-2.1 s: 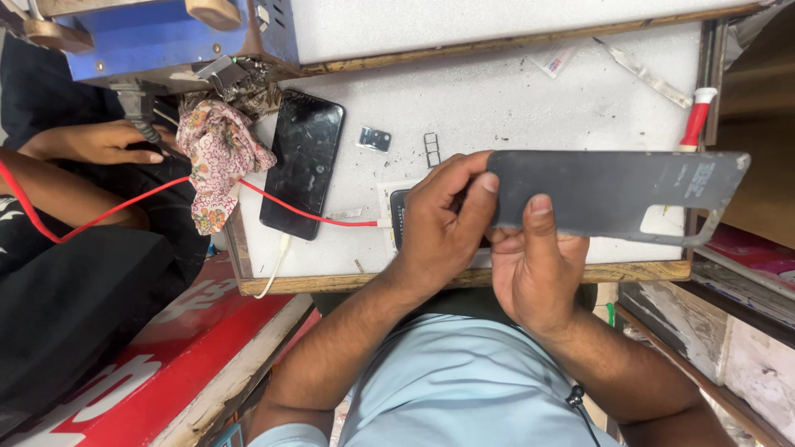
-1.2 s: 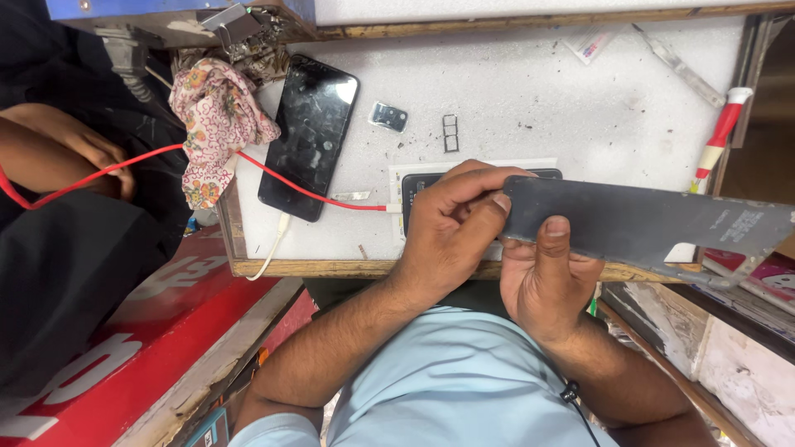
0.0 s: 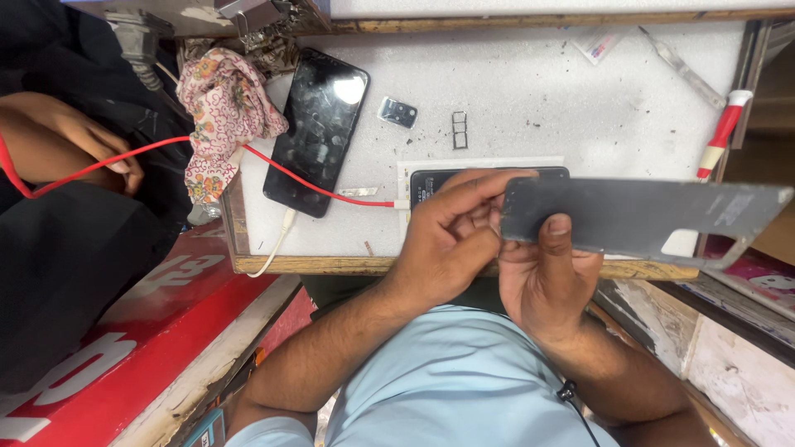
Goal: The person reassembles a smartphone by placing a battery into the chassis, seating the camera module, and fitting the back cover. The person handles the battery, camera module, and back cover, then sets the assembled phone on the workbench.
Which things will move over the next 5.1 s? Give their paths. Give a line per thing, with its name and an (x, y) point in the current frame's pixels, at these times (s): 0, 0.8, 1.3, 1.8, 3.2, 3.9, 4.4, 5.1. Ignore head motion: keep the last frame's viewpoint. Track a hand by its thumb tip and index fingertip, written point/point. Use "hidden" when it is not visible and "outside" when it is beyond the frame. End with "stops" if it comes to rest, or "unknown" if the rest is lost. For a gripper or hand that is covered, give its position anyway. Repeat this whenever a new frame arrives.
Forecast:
dark gray phone back cover: (640, 219) (629, 226) (628, 228) (566, 205) (507, 277) (502, 281) (485, 295) (487, 298)
left hand: (508, 217)/(527, 176) (496, 221)/(520, 180) (496, 219)/(520, 182) (430, 228)/(432, 239) (491, 238)/(483, 247) (478, 255)/(486, 229) (489, 239)/(477, 246) (479, 237)/(481, 245)
right hand: (560, 223)/(533, 209) (551, 231)/(537, 214) (550, 226)/(526, 215) (512, 255)/(488, 251) (515, 255)/(513, 252) (513, 263)/(505, 260) (490, 281)/(499, 290) (495, 280)/(492, 278)

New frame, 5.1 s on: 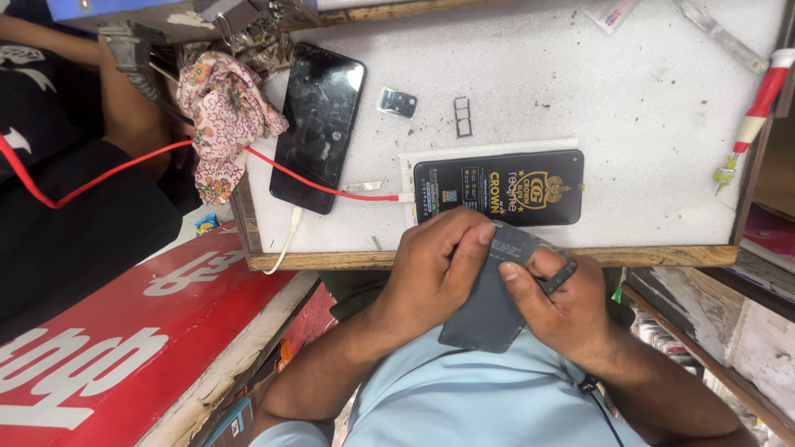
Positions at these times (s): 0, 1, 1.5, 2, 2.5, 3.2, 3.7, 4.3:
dark gray phone back cover: (499, 288) (489, 292) (493, 293) (500, 301) (501, 300) (513, 294) (526, 324) (519, 328)
left hand: (487, 227)/(490, 234) (478, 234)/(478, 237) (473, 248)/(480, 238) (468, 267)/(480, 249) (474, 252)/(477, 242) (473, 276)/(493, 230) (480, 276)/(477, 273) (479, 281)/(471, 284)
right hand: (509, 268)/(506, 266) (495, 288)/(492, 277) (499, 277)/(511, 288) (508, 277)/(527, 294) (506, 280)/(525, 296) (519, 272)/(515, 270) (520, 299)/(523, 289) (510, 303)/(534, 314)

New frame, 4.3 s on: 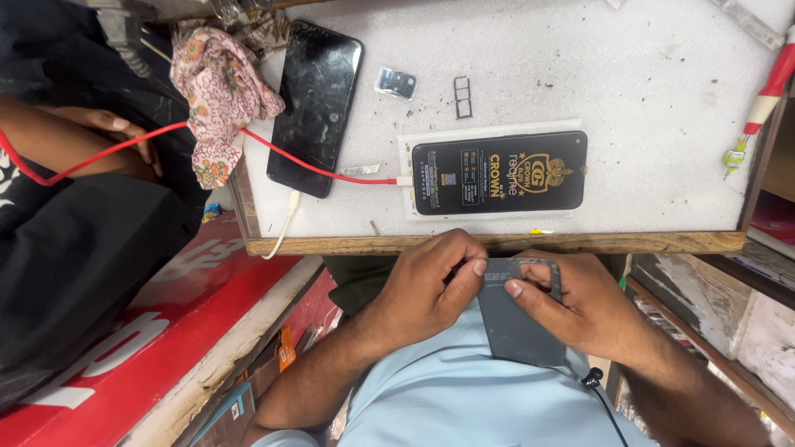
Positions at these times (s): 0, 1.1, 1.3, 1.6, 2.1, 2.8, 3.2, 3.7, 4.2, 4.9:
dark gray phone back cover: (520, 313) (482, 305) (493, 316) (513, 308) (519, 359) (548, 262) (626, 252) (608, 255) (613, 230) (611, 222)
left hand: (481, 264)/(473, 267) (450, 272)/(447, 255) (402, 236)/(397, 234) (439, 267)/(426, 238) (491, 308)/(464, 301) (443, 236)/(446, 249) (492, 241)/(492, 208) (500, 238)/(480, 235) (482, 240)/(478, 242) (480, 251)/(487, 251)
right hand: (512, 288)/(536, 299) (483, 300)/(484, 276) (492, 293)/(494, 273) (500, 285)/(499, 285) (489, 333)/(494, 323) (607, 217)/(569, 188) (562, 246)/(539, 235) (532, 246)/(515, 241) (536, 241)/(517, 242) (535, 239)/(520, 243)

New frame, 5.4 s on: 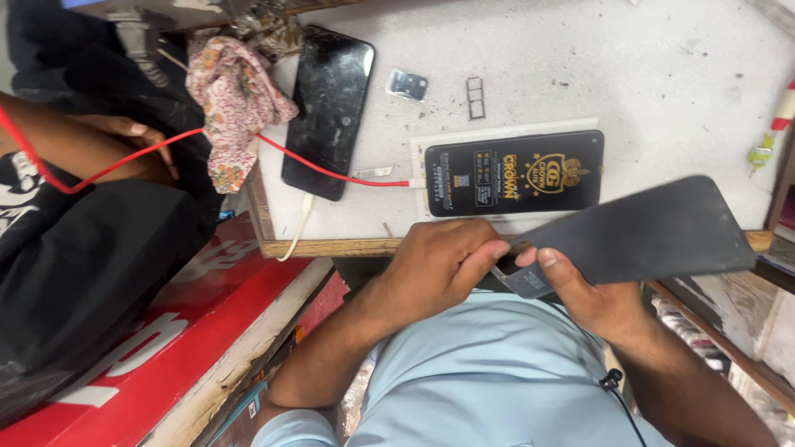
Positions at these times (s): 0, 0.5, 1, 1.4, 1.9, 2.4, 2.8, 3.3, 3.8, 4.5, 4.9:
dark gray phone back cover: (630, 237) (630, 243) (623, 238) (611, 245) (613, 249) (602, 238) (595, 242) (589, 231) (577, 252) (563, 267) (540, 273)
left hand: (500, 250)/(492, 252) (490, 252)/(483, 257) (467, 278)/(461, 256) (501, 265)/(498, 260) (497, 269)/(513, 254) (519, 258)/(508, 255) (526, 252)/(506, 259) (513, 256)/(522, 233) (521, 253)/(514, 250) (522, 247)/(529, 235) (531, 213)/(510, 238)
right hand: (545, 249)/(530, 252) (542, 251)/(526, 255) (546, 258)/(529, 262) (539, 262)/(518, 274) (539, 264)/(521, 280) (536, 259)/(518, 270) (532, 269)/(517, 281) (552, 256)/(529, 265) (573, 256)/(558, 241) (565, 260)/(557, 251) (542, 276)/(541, 271)

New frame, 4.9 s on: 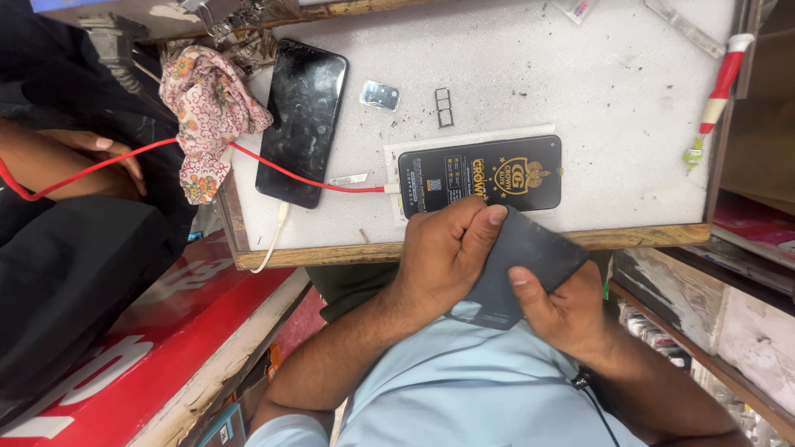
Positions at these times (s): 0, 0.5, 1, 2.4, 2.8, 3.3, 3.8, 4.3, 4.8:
dark gray phone back cover: (512, 268) (546, 272) (564, 268) (514, 283) (495, 295) (541, 301) (522, 302) (510, 299) (513, 305)
red charging cable: (139, 150) (139, 150) (139, 150) (139, 150) (139, 150) (139, 150) (142, 156) (190, 166) (268, 177)
pink floral cloth: (209, 113) (209, 113) (209, 113) (209, 113) (209, 113) (209, 113) (209, 113) (265, 109) (329, 105)
left hand: (500, 211)/(483, 236) (525, 232)/(518, 242) (525, 251)/(544, 226) (479, 261)/(490, 227) (468, 263)/(465, 262) (418, 250)/(420, 227) (399, 206)/(400, 184) (407, 339)/(417, 324) (538, 342)/(576, 333)
right hand: (514, 272)/(513, 268) (551, 272)/(539, 259) (567, 263)/(553, 253) (524, 268)/(509, 258) (502, 291)/(498, 293) (547, 293)/(541, 281) (522, 299)/(526, 297) (514, 301)/(512, 295) (556, 210)/(496, 159)

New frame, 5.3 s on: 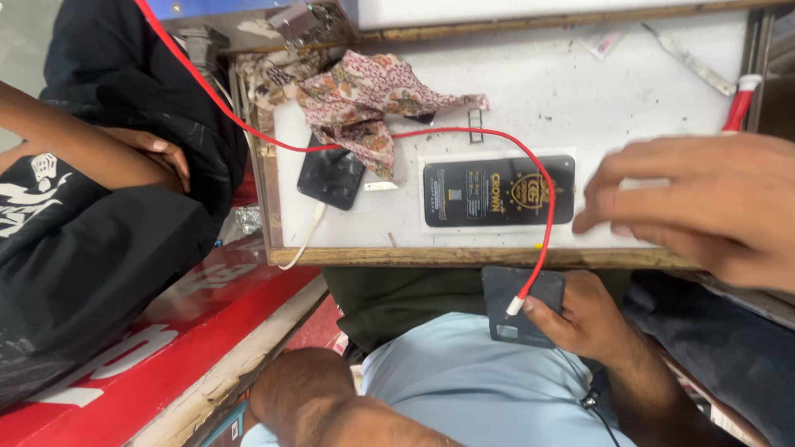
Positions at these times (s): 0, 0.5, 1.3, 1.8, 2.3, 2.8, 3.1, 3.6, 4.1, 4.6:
dark gray phone back cover: (522, 305) (518, 306) (520, 280) (485, 275) (469, 279) (470, 290) (459, 309) (421, 283) (447, 276) (439, 296)
pink floral cloth: (366, 102) (366, 102) (366, 102) (366, 102) (366, 102) (366, 102) (366, 102) (318, 132) (284, 130) (284, 130)
left hand: (463, 403)/(480, 387) (292, 205)/(291, 183) (340, 223)/(345, 210) (480, 282)/(470, 233) (469, 273)/(474, 250) (468, 280)/(472, 273) (466, 294)/(472, 278) (311, 124)/(284, 94) (446, 268)/(439, 260) (442, 278)/(441, 276)
right hand: (613, 248)/(570, 215) (522, 305)/(515, 298) (533, 269)/(517, 265) (492, 277)/(488, 246) (494, 284)/(477, 251) (513, 240)/(500, 258) (501, 258)/(496, 260) (493, 268)/(488, 260) (487, 263)/(472, 250) (488, 271)/(463, 256)

